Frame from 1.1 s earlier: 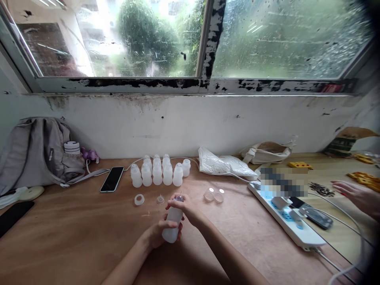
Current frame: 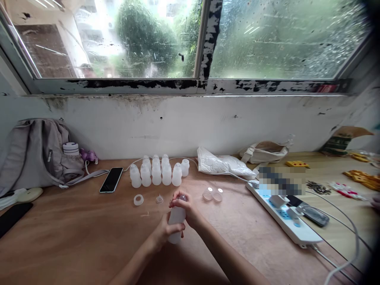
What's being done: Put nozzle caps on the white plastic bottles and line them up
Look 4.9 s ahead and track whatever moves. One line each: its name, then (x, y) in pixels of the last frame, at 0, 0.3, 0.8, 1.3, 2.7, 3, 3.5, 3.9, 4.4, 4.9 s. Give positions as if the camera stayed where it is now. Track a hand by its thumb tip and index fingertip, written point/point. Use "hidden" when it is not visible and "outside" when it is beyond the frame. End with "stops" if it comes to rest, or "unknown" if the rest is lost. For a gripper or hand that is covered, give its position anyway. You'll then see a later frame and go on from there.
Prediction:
white plastic bottle: (176, 225) (173, 218) (172, 213) (172, 215) (169, 212) (167, 214) (164, 214) (165, 211) (171, 177) (175, 162)
white collar with clear nozzle: (182, 199) (175, 198) (172, 193) (177, 196) (184, 202) (182, 207) (180, 209) (177, 203) (185, 168) (177, 154)
clear dome cap: (208, 193) (208, 193) (208, 194) (205, 196) (190, 198) (186, 206) (183, 208) (181, 201) (189, 166) (178, 152)
left hand: (184, 226)/(183, 221) (180, 216)/(178, 214) (170, 209)/(173, 204) (173, 212)/(172, 204) (172, 212)/(170, 205) (169, 213)/(169, 209) (166, 214)/(165, 208) (165, 211)/(163, 205) (152, 201)/(152, 196) (152, 201)/(153, 200)
right hand: (173, 202)/(174, 199) (173, 199)/(171, 193) (208, 192)/(206, 189) (206, 193)/(205, 189) (186, 182)/(188, 195) (179, 189)/(183, 204) (176, 192)/(179, 206) (176, 189)/(177, 198) (192, 167)/(190, 161) (177, 152)/(175, 149)

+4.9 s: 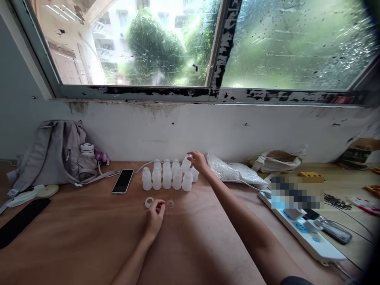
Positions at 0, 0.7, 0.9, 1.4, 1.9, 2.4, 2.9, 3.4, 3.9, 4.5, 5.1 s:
white screw collar ring: (149, 203) (149, 203) (149, 203) (157, 205) (166, 208) (169, 211) (169, 213) (169, 209) (173, 207) (172, 213) (172, 208)
clear silicone nozzle: (170, 203) (170, 203) (170, 203) (170, 203) (171, 206) (172, 209) (171, 212) (171, 208) (173, 207) (172, 211) (172, 208)
left hand: (164, 204)/(166, 203) (161, 205)/(165, 203) (161, 205)/(164, 201) (154, 203)/(153, 194) (169, 209)/(168, 202) (171, 216)/(173, 206) (170, 215)/(174, 206) (169, 213)/(174, 203) (174, 212)/(172, 199) (171, 209)/(173, 208) (171, 211)/(173, 203)
right hand: (189, 157)/(187, 154) (186, 163)/(185, 159) (186, 163)/(186, 158) (181, 182)/(177, 176) (175, 207)/(173, 203) (174, 210)/(173, 206) (173, 209)/(172, 207) (175, 209)/(172, 207) (175, 205)/(176, 202) (174, 208)/(173, 209) (175, 210)/(173, 205)

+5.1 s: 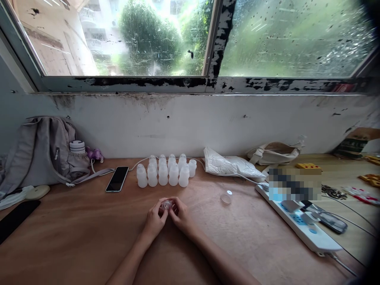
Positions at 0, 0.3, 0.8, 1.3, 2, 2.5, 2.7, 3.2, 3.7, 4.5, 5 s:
white screw collar ring: (167, 205) (168, 206) (167, 207) (168, 209) (168, 209) (168, 210) (168, 211) (168, 210) (167, 208) (165, 207) (160, 209)
clear silicone nozzle: (167, 205) (168, 206) (167, 207) (168, 207) (167, 208) (168, 208) (167, 209) (167, 209) (167, 208) (164, 207) (160, 208)
left hand: (167, 208)/(169, 201) (166, 210)/(168, 201) (167, 210)/(168, 205) (167, 207)/(168, 208) (167, 205)/(166, 210) (167, 206)/(166, 211) (168, 206)/(166, 211) (168, 206)/(167, 210) (167, 209)/(168, 206) (164, 204)/(166, 201) (166, 208)/(165, 203)
right hand: (170, 208)/(168, 202) (171, 209)/(168, 203) (170, 210)/(168, 205) (170, 205)/(168, 207) (170, 205)/(167, 207) (169, 205)/(168, 209) (169, 206)/(169, 210) (169, 206)/(169, 209) (171, 209)/(169, 207) (170, 204)/(171, 203) (178, 198)/(179, 201)

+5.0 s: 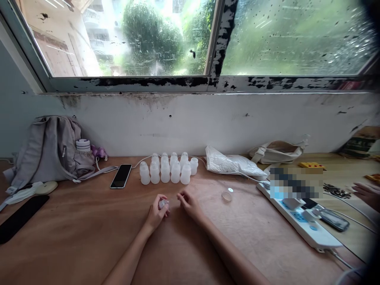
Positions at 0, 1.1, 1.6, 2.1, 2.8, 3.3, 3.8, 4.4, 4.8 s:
white screw collar ring: (163, 204) (164, 201) (166, 200) (163, 197) (166, 198) (167, 198) (167, 198) (168, 201) (165, 200)
clear silicone nozzle: (163, 203) (163, 201) (162, 199) (159, 195) (162, 197) stops
white plastic bottle: (194, 165) (194, 166) (200, 175) (178, 203) (181, 204) (181, 203) (181, 203) (182, 208) (178, 206)
left hand: (169, 204)/(167, 200) (162, 197)/(162, 197) (164, 198)/(162, 196) (159, 194)/(160, 194) (163, 197)/(163, 193) (160, 196)/(159, 192) (162, 196)/(160, 192) (164, 198)/(161, 191) (160, 195)/(161, 191)
right hand: (180, 194)/(181, 197) (192, 170)/(196, 164) (197, 179)/(203, 173) (182, 210)/(182, 198) (185, 211)/(184, 199) (185, 211)/(184, 199) (184, 210)/(185, 199) (184, 208)/(185, 207) (180, 209)/(182, 205)

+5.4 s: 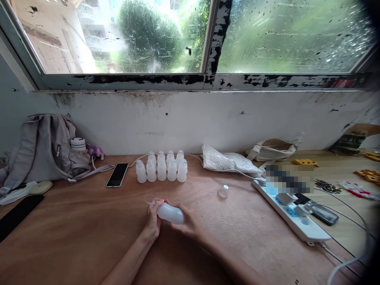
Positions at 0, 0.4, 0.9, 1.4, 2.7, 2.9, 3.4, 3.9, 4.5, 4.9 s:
white screw collar ring: (159, 208) (159, 209) (159, 197) (155, 195) (179, 193) (178, 197) (180, 204) (182, 207) (188, 184) (201, 155)
clear silicone nozzle: (150, 203) (150, 203) (154, 193) (151, 189) (183, 189) (182, 194) (184, 202) (187, 192) (190, 179) (203, 151)
white plastic bottle: (172, 214) (172, 216) (173, 206) (165, 208) (169, 205) (169, 205) (171, 210) (172, 213) (181, 196) (195, 162)
clear dome cap: (223, 192) (223, 192) (223, 192) hidden (185, 188) (183, 193) (184, 202) (186, 204) (190, 180) (203, 151)
left hand: (163, 200)/(164, 204) (163, 201)/(163, 205) (163, 198)/(166, 195) (157, 195)/(160, 190) (172, 211)/(170, 196) (173, 212)/(168, 196) (174, 217)/(172, 203) (177, 219)/(174, 206) (175, 215)/(169, 195) (169, 208)/(168, 194)
right hand: (170, 224)/(170, 211) (171, 219)/(173, 223) (173, 214)/(174, 204) (214, 190)/(215, 183) (184, 187)/(184, 186) (183, 191)/(184, 191) (186, 195)/(184, 200) (187, 199)/(185, 203) (181, 196)/(184, 187) (196, 162)/(199, 158)

